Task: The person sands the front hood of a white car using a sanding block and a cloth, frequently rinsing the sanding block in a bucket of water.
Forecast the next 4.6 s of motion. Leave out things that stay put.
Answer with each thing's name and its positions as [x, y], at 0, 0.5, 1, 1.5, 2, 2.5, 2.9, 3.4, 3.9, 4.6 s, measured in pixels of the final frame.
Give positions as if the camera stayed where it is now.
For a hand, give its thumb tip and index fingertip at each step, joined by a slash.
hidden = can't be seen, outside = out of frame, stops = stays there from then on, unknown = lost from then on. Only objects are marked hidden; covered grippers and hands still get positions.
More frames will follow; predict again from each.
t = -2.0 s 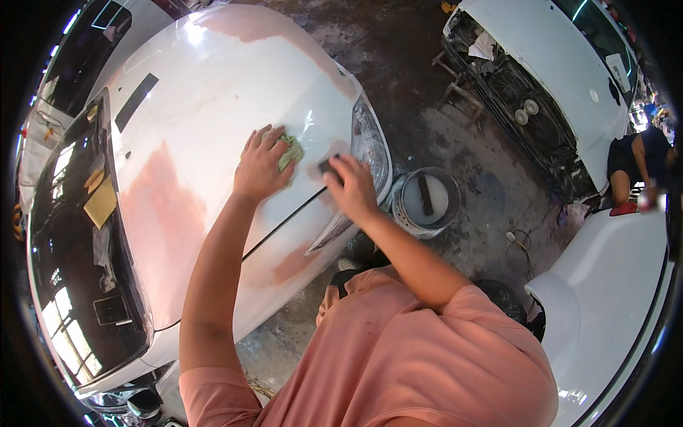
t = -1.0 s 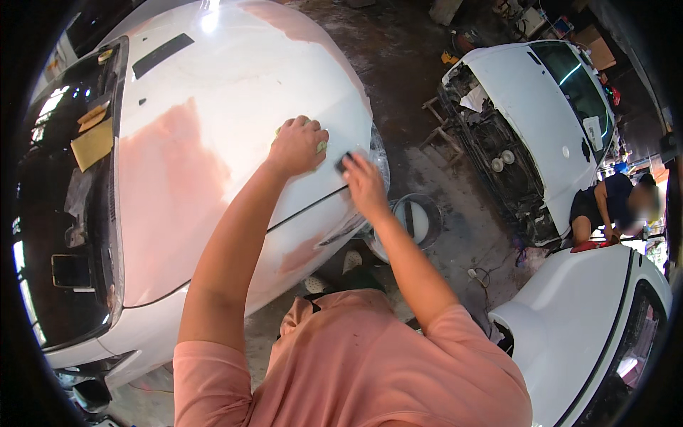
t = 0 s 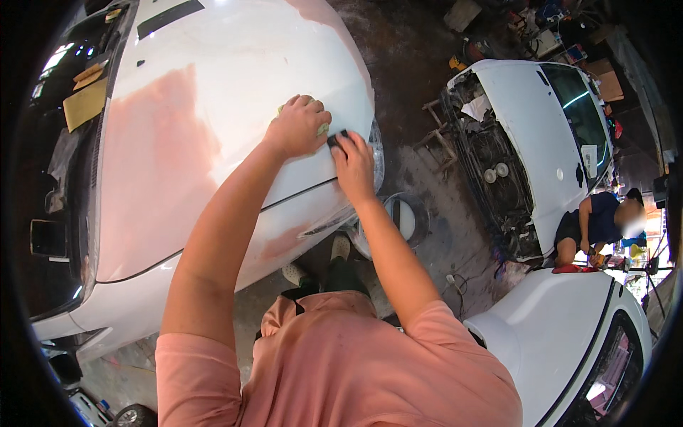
sanding block with black sandpaper: [337, 140] [335, 168] [338, 144] [333, 166] [335, 141] [333, 165] [337, 146] [359, 115] [334, 142] [421, 196]
left hand: [320, 136]/[324, 123] [319, 135]/[322, 123] [320, 133]/[321, 120] [316, 132]/[318, 117] [317, 133]/[318, 118] [317, 134]/[316, 119] [316, 134]/[317, 119] [318, 134]/[319, 118] [313, 136]/[314, 118] [357, 186]/[352, 149]
right hand: [334, 157]/[337, 144] [333, 177]/[336, 161] [336, 157]/[339, 143] [335, 174]/[335, 158] [333, 162]/[332, 146] [333, 169]/[335, 153] [336, 150]/[342, 138] [348, 126]/[354, 119] [334, 145]/[340, 133] [418, 196]/[423, 190]

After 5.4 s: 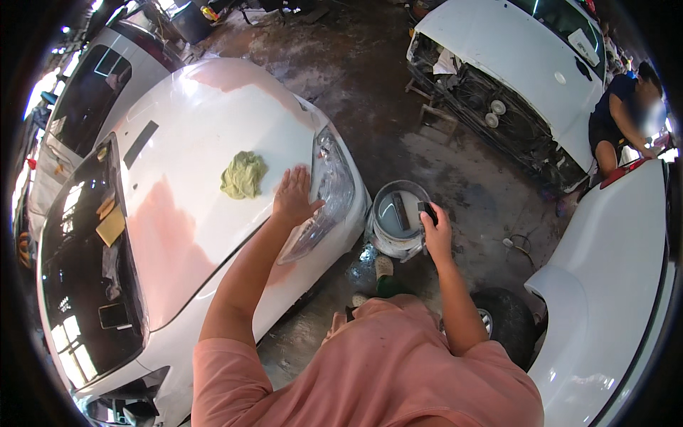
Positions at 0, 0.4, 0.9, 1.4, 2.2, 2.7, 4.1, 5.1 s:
sanding block with black sandpaper: [428, 213] [426, 222] [404, 228] [404, 219] [404, 204] [395, 179] [398, 179] [321, 178]
left hand: [322, 201]/[306, 171] [347, 234]/[333, 213] [396, 224]/[391, 228] [383, 232]/[385, 241] [376, 217]/[375, 224] [378, 186]/[381, 178] [387, 188]/[383, 181] [289, 171]/[275, 151]
right hand: [423, 213]/[430, 204] [418, 219]/[424, 211] [415, 209]/[412, 212] [386, 221]/[389, 226] [422, 196]/[418, 186] [404, 173]/[396, 164] [406, 167]/[405, 140] [321, 182]/[324, 169]

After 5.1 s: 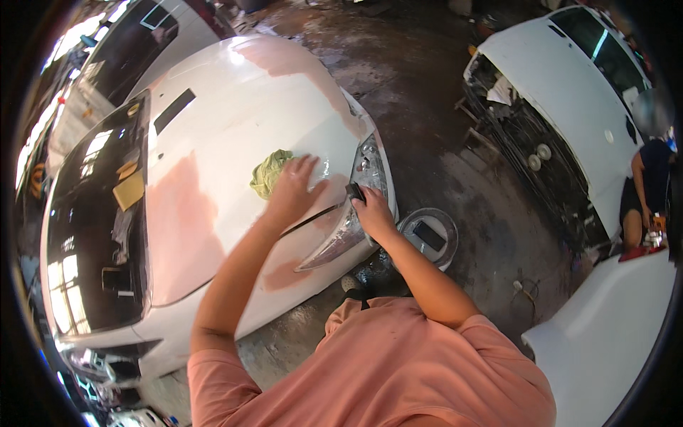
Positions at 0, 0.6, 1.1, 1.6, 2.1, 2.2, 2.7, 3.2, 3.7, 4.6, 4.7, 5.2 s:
green cloth: [269, 174] [301, 180] [293, 188] [298, 170] [298, 172] [297, 172] [299, 171] [302, 167] [280, 180] [285, 185] [283, 186] [267, 181]
sanding block with black sandpaper: [355, 193] [342, 188] [341, 207] [355, 174] [339, 200] [340, 198] [352, 182] [384, 191] [510, 264] [526, 130] [499, 109] [354, 142]
left hand: [325, 184]/[314, 159] [307, 191]/[312, 179] [294, 205]/[301, 191] [299, 184]/[306, 171] [298, 185]/[306, 172] [297, 184]/[305, 170] [297, 181]/[307, 168] [300, 180]/[306, 166] [289, 183]/[274, 172] [297, 189]/[277, 179] [297, 189]/[277, 180] [280, 166]/[256, 181]
right hand: [355, 199]/[361, 185] [336, 195]/[350, 182] [337, 207]/[346, 197] [347, 178]/[356, 173] [335, 201]/[346, 194] [334, 201]/[344, 192] [346, 185]/[355, 179] [378, 188]/[385, 182] [507, 255]/[509, 252] [526, 131]/[524, 125] [501, 110]/[496, 104] [362, 141]/[345, 139]

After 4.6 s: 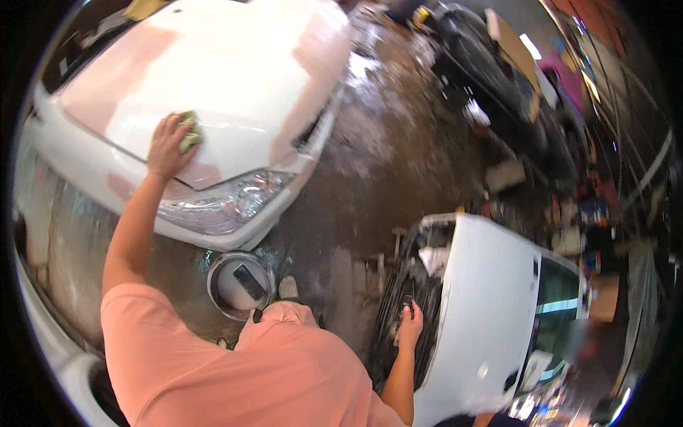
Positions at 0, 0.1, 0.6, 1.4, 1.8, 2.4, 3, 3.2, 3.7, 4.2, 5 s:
green cloth: [189, 131] [188, 130] [186, 114] [180, 130] [180, 130] [174, 147] [171, 154] [169, 159] [167, 129] [160, 123] [171, 112]
sanding block with black sandpaper: [408, 306] [405, 270] [262, 162] [244, 202] [234, 192] [206, 185] [227, 167] [195, 183] [218, 184] [221, 192] [230, 173]
left hand: [193, 143]/[190, 122] [193, 144]/[189, 121] [205, 115]/[181, 105] [243, 201]/[242, 200] [225, 194]/[226, 201] [204, 191]/[200, 198] [229, 156]/[223, 169] [198, 172]/[192, 187] [221, 174]/[215, 188] [217, 184]/[208, 222] [252, 214]/[250, 216]
right hand: [406, 307]/[411, 301] [404, 273]/[408, 265] [268, 169]/[260, 152] [270, 203]/[243, 186] [265, 179]/[233, 159] [195, 147]/[171, 148] [183, 151]/[172, 154] [179, 156]/[170, 160] [177, 129]/[167, 130] [169, 133]/[146, 117] [240, 161]/[227, 177]

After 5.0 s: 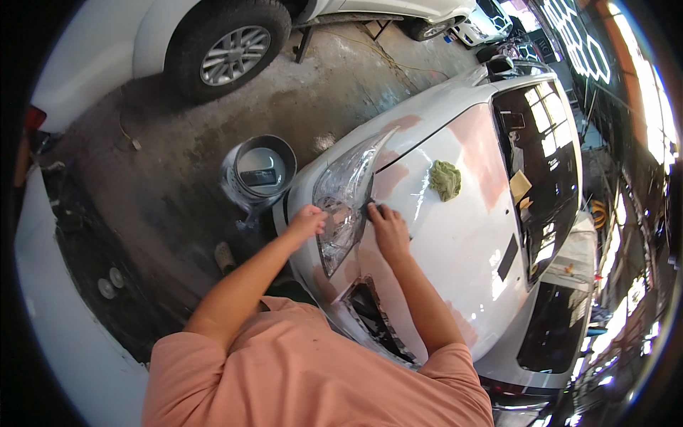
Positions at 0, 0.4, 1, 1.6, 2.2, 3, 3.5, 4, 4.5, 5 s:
sanding block with black sandpaper: [374, 210] [383, 197] [383, 171] [381, 173] [378, 168] [380, 188] [375, 189] [381, 172] [373, 195] [378, 162]
left hand: [325, 213]/[322, 212] [199, 273]/[197, 274] [232, 323]/[234, 326] [227, 323]/[230, 325] [223, 320]/[227, 322] [228, 322]/[231, 323] [226, 319]/[229, 320] stops
right hand: [379, 224]/[372, 206] [390, 208]/[382, 194] [389, 181]/[381, 170] [385, 181]/[378, 172] [381, 180]/[372, 171] [387, 196]/[378, 188] [380, 197]/[373, 190] [386, 183]/[378, 176] [378, 194]/[372, 186] [379, 176]/[375, 168]

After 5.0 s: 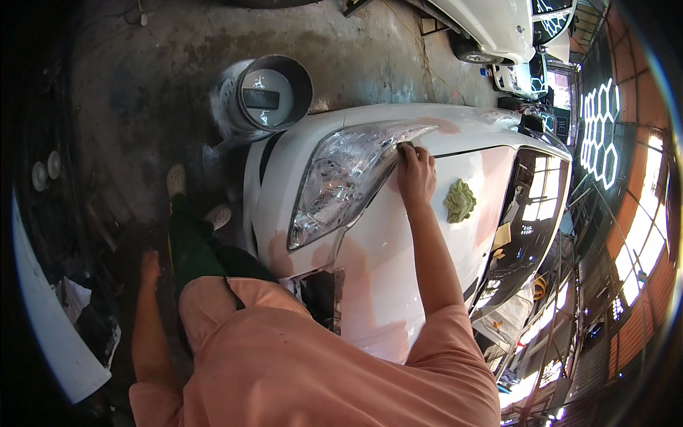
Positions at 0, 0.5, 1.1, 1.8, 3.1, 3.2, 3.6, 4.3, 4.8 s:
sanding block with black sandpaper: [406, 149] [387, 190] [410, 162] [398, 164] [407, 162] [400, 166] [396, 181] [388, 181] [402, 158]
left hand: [154, 250]/[157, 256] [155, 249]/[157, 251] [153, 244]/[154, 246] [161, 239]/[162, 242] outside/[428, 425] outside/[427, 415] [357, 420]/[408, 387] [153, 237]/[155, 239] [149, 262]/[152, 268]
right hand: [399, 164]/[399, 153] [392, 195]/[390, 181] [404, 179]/[405, 166] [396, 180]/[396, 165] [403, 174]/[402, 162] [397, 183]/[396, 170] [398, 197]/[398, 181] [391, 184]/[391, 172] [394, 181]/[392, 169]

